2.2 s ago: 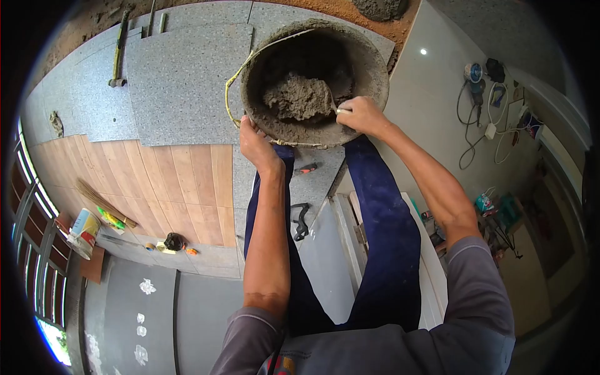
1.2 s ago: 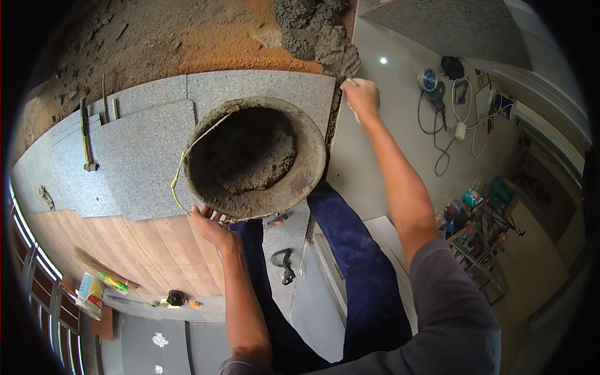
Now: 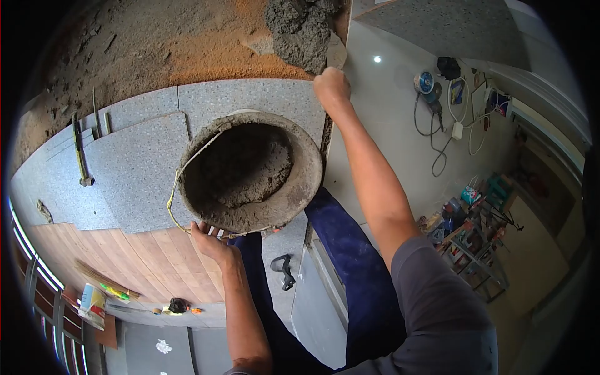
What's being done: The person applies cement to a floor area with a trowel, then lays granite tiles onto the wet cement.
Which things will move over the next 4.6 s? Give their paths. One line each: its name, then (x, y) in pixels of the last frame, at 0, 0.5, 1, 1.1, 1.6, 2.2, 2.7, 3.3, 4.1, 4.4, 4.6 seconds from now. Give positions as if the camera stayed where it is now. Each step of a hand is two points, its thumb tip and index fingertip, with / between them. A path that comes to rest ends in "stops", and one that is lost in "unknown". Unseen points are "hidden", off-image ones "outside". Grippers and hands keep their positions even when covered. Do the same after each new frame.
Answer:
trowel with pale handle: (336, 59) (336, 56) (334, 56) (331, 53) (329, 48) (320, 67) (301, 74) (345, 67) (354, 53) (364, 32) (370, 35)
left hand: (190, 224)/(206, 217) (192, 223)/(205, 217) (193, 220)/(204, 215) (194, 219)/(205, 215) (194, 219)/(205, 213) (194, 219)/(204, 213) (196, 219)/(206, 214) (196, 218)/(206, 213) (196, 218)/(207, 216) (201, 218)/(211, 218) (200, 224)/(202, 224)
right hand: (321, 78)/(325, 83) (328, 70)/(331, 75) (328, 64)/(330, 70) (327, 60)/(328, 68) (328, 54)/(323, 62) (321, 76)/(317, 85) (305, 82)/(305, 90) (364, 85)/(363, 82) (377, 71)/(375, 66) (395, 56)/(396, 49) (404, 66)/(406, 57)

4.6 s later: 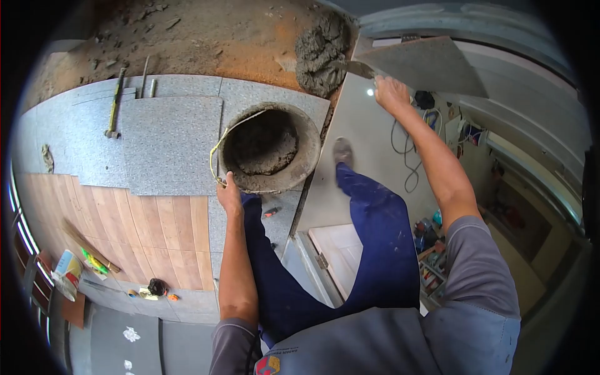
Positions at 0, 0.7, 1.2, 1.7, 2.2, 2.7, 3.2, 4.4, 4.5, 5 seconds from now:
trowel with pale handle: (362, 70) (373, 61) (340, 68) (315, 47) (330, 66) (328, 71) (335, 73) (338, 77) (340, 68) (346, 63)
left hand: (229, 172)/(226, 178) (273, 237)/(251, 249) (286, 203)/(268, 211) (250, 199)/(233, 204) (246, 204)/(229, 207) (240, 202)/(223, 202) (239, 195)/(228, 196) (237, 204)/(221, 207) (236, 204)/(220, 208) (228, 204)/(215, 207)
right hand: (378, 89)/(380, 84) (391, 66)/(388, 64) (354, 60)/(347, 60) (334, 43)/(325, 36) (346, 60)/(342, 57) (342, 62)/(334, 63) (349, 63)/(342, 64) (347, 85)/(346, 81) (350, 77)/(349, 73) (355, 69)/(355, 68)

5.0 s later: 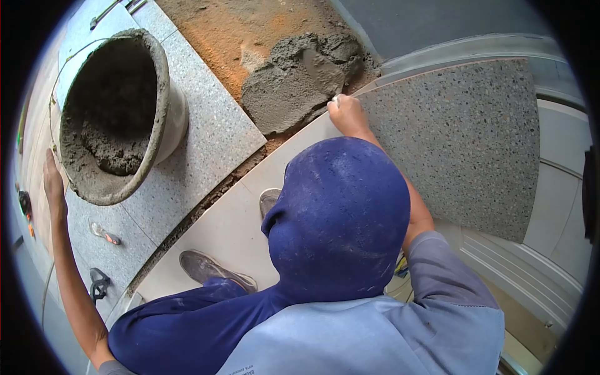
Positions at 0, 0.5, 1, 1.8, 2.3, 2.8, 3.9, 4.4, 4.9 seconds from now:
trowel with pale handle: (326, 85) (320, 68) (328, 72) (333, 72) (344, 68) (342, 65) (349, 73) (341, 77) (325, 73)
right hand: (334, 102)/(337, 106) (316, 89)/(316, 95) (314, 83)/(313, 91) (327, 73)/(321, 79) (336, 67)/(330, 71) (334, 65)/(327, 69) (344, 74)/(337, 77) (330, 82)/(323, 85) (313, 77)/(310, 84)

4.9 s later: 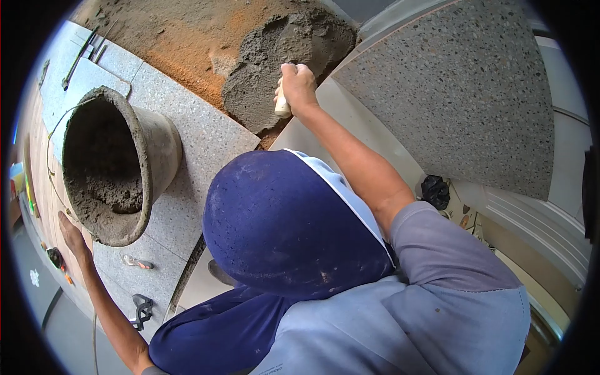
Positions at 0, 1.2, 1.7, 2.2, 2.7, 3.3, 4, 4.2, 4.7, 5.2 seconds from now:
cement bucket with wire handle: (112, 166) (112, 166) (112, 166) (112, 166) (112, 166) (116, 164) (119, 150) (123, 149) (123, 145) (121, 152)
trowel with pale handle: (293, 58) (275, 44) (304, 31) (304, 44) (236, 43) (231, 26) (120, 119) (143, 146) (142, 173) (120, 142)
left hand: (61, 214)/(61, 211) (63, 211)/(79, 209) (63, 211)/(78, 204) (66, 210)/(81, 209) (65, 209)/(83, 209) (63, 206)/(81, 211) (54, 197)/(68, 209) (54, 191)/(68, 200) (51, 184)/(65, 195) (61, 205)/(77, 212)
right hand: (283, 66)/(282, 73) (296, 63)/(308, 60) (294, 36)/(291, 45) (297, 55)/(295, 65) (234, 53)/(236, 61) (256, 44)/(273, 45) (130, 105)/(135, 98) (151, 137)/(158, 126) (156, 163)/(170, 158) (144, 125)/(160, 124)

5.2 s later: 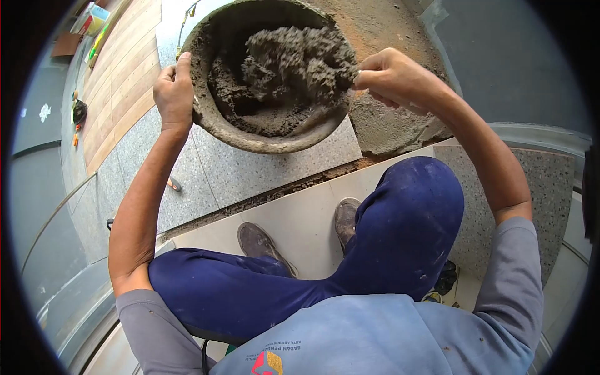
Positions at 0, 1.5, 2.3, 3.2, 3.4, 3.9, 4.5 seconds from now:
cement bucket with wire handle: (271, 75) (243, 83) (252, 83) (299, 75) (295, 70) (267, 71) (248, 80)
trowel with pale handle: (323, 71) (394, 64) (396, 74) (310, 96) (303, 110) (337, 65) (360, 44)
left hand: (187, 55)/(190, 78) (174, 78)/(183, 83) (176, 69)/(181, 78) (232, 20)/(225, 42) (231, 22)/(222, 39) (184, 50)/(190, 66) (173, 72)/(182, 77)
right hand: (362, 84)/(367, 93) (408, 83)/(413, 88) (409, 91)/(412, 97) (334, 97)/(343, 95) (329, 114)/(338, 117) (375, 78)/(380, 89) (372, 56)/(374, 59)

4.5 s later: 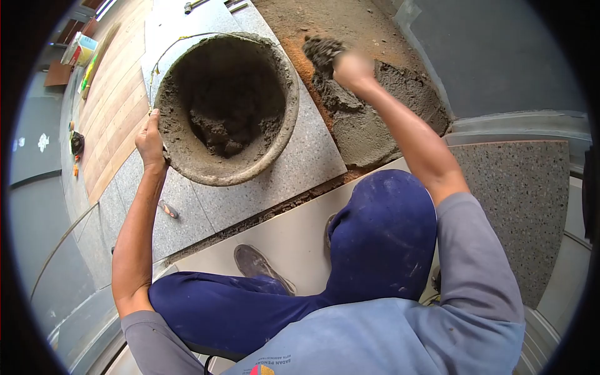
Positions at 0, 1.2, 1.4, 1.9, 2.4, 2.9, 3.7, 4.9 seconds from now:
cement bucket with wire handle: (226, 109) (276, 105) (285, 101) (257, 96) (227, 109) (231, 106) (223, 111) (225, 112)
trowel with pale handle: (330, 58) (286, 119) (286, 133) (282, 112) (351, 38) (352, 29) (328, 45) (323, 68)
left hand: (155, 111)/(163, 114) (218, 52)/(214, 69) (231, 43)/(224, 59) (178, 72)/(179, 85) (156, 114)/(166, 117) (157, 107)/(166, 110) (157, 114)/(165, 115) (157, 112)/(164, 113)
right hand: (343, 69)/(346, 71) (304, 120)/(311, 119) (302, 133)/(307, 129) (320, 122)/(327, 130) (367, 53)/(371, 63) (368, 49)/(369, 56) (344, 56)/(348, 59) (337, 77)/(342, 80)

